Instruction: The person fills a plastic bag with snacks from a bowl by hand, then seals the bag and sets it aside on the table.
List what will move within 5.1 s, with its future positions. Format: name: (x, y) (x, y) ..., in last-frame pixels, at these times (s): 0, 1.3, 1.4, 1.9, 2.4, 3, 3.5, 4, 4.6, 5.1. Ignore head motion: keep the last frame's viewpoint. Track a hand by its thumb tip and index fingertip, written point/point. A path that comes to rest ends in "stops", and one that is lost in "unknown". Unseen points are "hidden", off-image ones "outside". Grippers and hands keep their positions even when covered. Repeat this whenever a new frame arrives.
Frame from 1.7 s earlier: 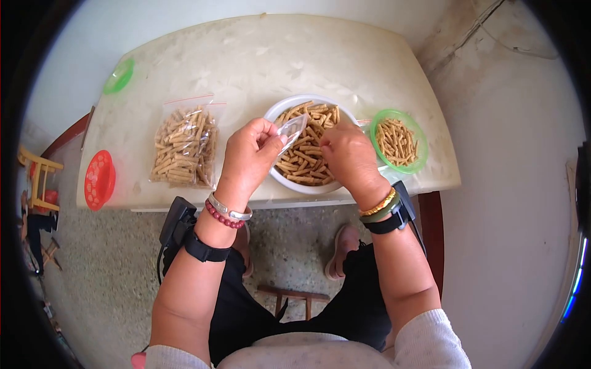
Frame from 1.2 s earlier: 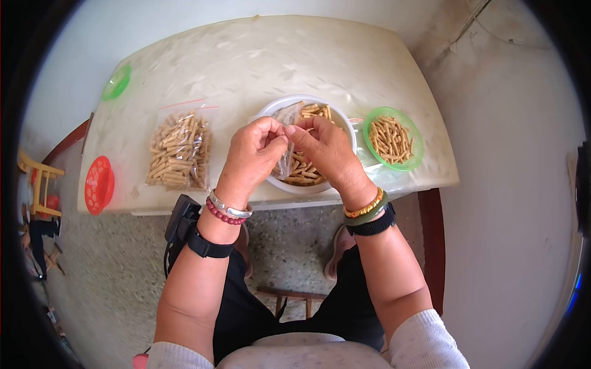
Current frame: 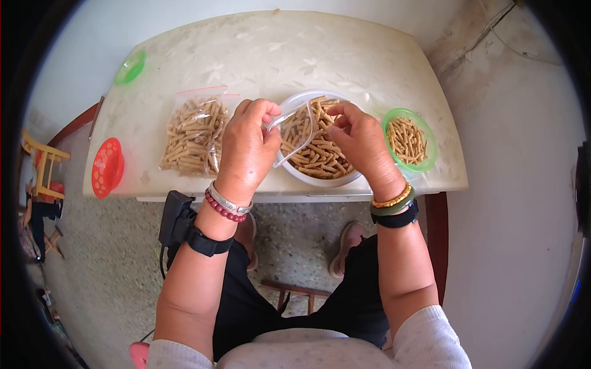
clear zip plastic bag: (293, 132) (289, 127) (293, 124) (284, 130) (279, 141) (280, 132) (294, 125) (285, 126) (274, 106) (283, 113)
tan snack stick: hidden (295, 142) (303, 132) (298, 135) (294, 145) (353, 99) (329, 106) (298, 125) hidden hidden
left hand: (273, 126)/(275, 110) (277, 117)/(281, 111) (277, 118)/(283, 111) (268, 124)/(273, 118) (266, 127)/(275, 104) (268, 139)/(281, 107) (288, 146)/(292, 108) (279, 138)/(283, 100) (260, 114)/(267, 76) (270, 133)/(282, 104)
right hand: (333, 128)/(333, 114) (308, 144)/(307, 135) (311, 140)/(313, 131) (308, 143)/(310, 134) (306, 152)/(309, 147) (358, 104)/(341, 103) (325, 114)/(319, 116) (301, 137)/(310, 127) (338, 131)/(340, 130) (330, 131)/(333, 131)

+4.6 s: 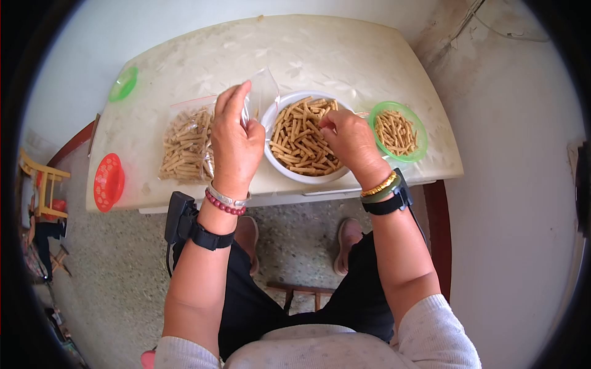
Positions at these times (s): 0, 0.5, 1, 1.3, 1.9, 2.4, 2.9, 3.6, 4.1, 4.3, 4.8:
clear zip plastic bag: (260, 111) (268, 116) (280, 122) (287, 124) (283, 126) (270, 130) (278, 126) (278, 124) stops
tan snack stick: hidden hidden (318, 119) (319, 111) (297, 112) (278, 121) (285, 124) (288, 118) hidden hidden hidden
left hand: (247, 120)/(250, 83) (258, 136)/(267, 108) (270, 141)/(276, 113) (274, 141)/(281, 111) (269, 141)/(280, 109) (259, 137)/(264, 104) stops
right hand: (325, 129)/(326, 127) (317, 129)/(321, 129) (319, 116)/(309, 118) (323, 106)/(314, 113) (292, 122)/(293, 117) (283, 133)/(289, 124) (296, 128)/(293, 118) (300, 114)/(295, 105) (339, 108)/(336, 104) (344, 126)/(342, 124) (353, 137)/(349, 139)

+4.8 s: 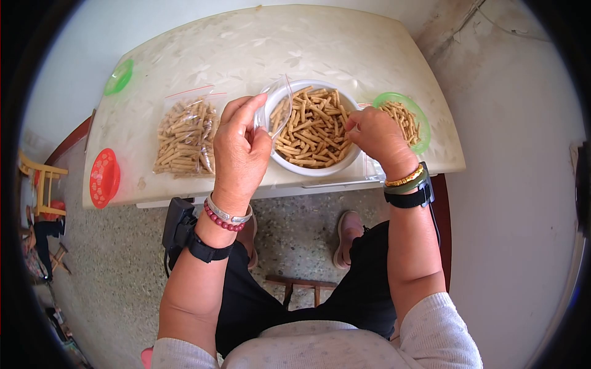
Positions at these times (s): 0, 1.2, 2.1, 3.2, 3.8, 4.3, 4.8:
clear zip plastic bag: (273, 113) (275, 111) (275, 112) (274, 112) (276, 116) (240, 102) (264, 116)
tan snack stick: hidden (345, 103) (338, 93) (335, 103) (294, 105) hidden hidden
left hand: (259, 130)/(263, 96) (260, 130)/(266, 96) (259, 130)/(267, 96) (257, 130)/(265, 96) (265, 131)/(269, 98) (233, 113)/(229, 80) (260, 125)/(265, 98)
right hand: (355, 128)/(351, 130) (349, 90)/(341, 94) (341, 95)/(325, 94) (346, 90)/(334, 89) (295, 106)/(290, 100) (326, 118)/(323, 115) (314, 157)/(315, 155)

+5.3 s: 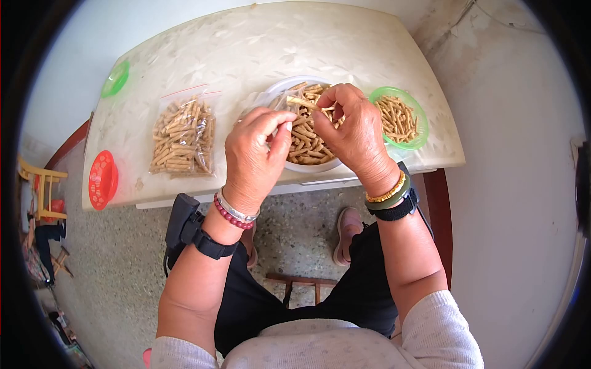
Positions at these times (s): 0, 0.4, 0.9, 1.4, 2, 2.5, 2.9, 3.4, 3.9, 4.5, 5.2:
clear zip plastic bag: (272, 107) (285, 104) (274, 107) (281, 125) (283, 128) (290, 114) (273, 117) (238, 106) (253, 100) stops
tan snack stick: (302, 102) (300, 115) (290, 111) (295, 119) (288, 114) (301, 117) hidden hidden hidden hidden hidden
left hand: (285, 127)/(290, 113) (284, 119)/(284, 107) (294, 128)/(294, 126) (279, 118)/(282, 111) (275, 114)/(275, 106) (280, 121)/(277, 113) (269, 109)/(270, 108) (222, 83)/(223, 82) (245, 93)/(240, 80) (287, 128)/(294, 114) (298, 115)/(302, 115)
right hand: (320, 113)/(326, 106) (319, 115)/(324, 107) (295, 123)/(298, 115) (299, 127)/(302, 112) (302, 117)/(307, 112) (315, 115)/(319, 110) (288, 122)/(289, 112) (324, 105)/(323, 94) (326, 111)/(326, 106) (312, 115)/(317, 112) (315, 121)/(307, 114)

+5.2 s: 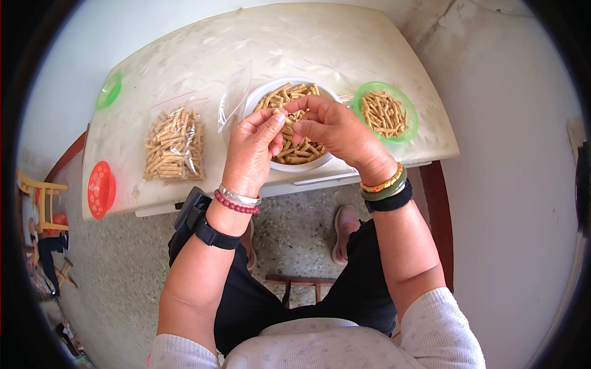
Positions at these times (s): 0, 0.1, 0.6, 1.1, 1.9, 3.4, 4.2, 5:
clear zip plastic bag: (235, 103) (235, 103) (235, 103) (235, 103) (235, 103) (231, 112) (215, 97) (240, 102)
tan snack stick: (280, 113) (281, 115) (288, 124) (283, 119) (291, 130) (273, 89) hidden hidden
left hand: (279, 116)/(284, 115) (280, 117)/(284, 117) (291, 127)/(296, 128) (284, 125)/(289, 122) (290, 130)/(294, 130) (232, 112)/(239, 103) (208, 95)/(210, 78) (229, 107)/(232, 94)
right hand: (295, 120)/(288, 114) (299, 117)/(292, 110) (310, 108)/(302, 105) (294, 131)/(298, 130) (302, 115)/(302, 115) (289, 96)/(288, 89) (305, 105)/(300, 103) (294, 126)/(299, 124)

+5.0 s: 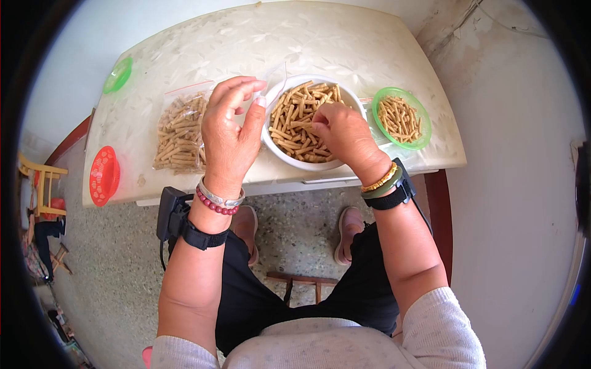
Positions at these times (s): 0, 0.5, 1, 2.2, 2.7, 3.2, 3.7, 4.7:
clear zip plastic bag: (270, 95) (274, 89) (287, 88) (286, 90) (278, 97) (273, 110) (253, 106) (274, 103)
tan snack stick: hidden (308, 112) (315, 111) (315, 111) (327, 97) (290, 91) hidden hidden
left hand: (258, 99)/(263, 86) (292, 124)/(294, 109) (302, 120)/(301, 112) (298, 118)/(295, 111) (284, 102)/(270, 84) (273, 105)/(273, 105) (234, 79)/(236, 81) (258, 98)/(254, 84)
right hand: (317, 125)/(320, 123) (321, 112)/(324, 104) (317, 114)/(313, 109) (322, 110)/(322, 105) (328, 101)/(323, 97) (295, 95)/(297, 89) (285, 106)/(281, 90) (307, 117)/(312, 117)

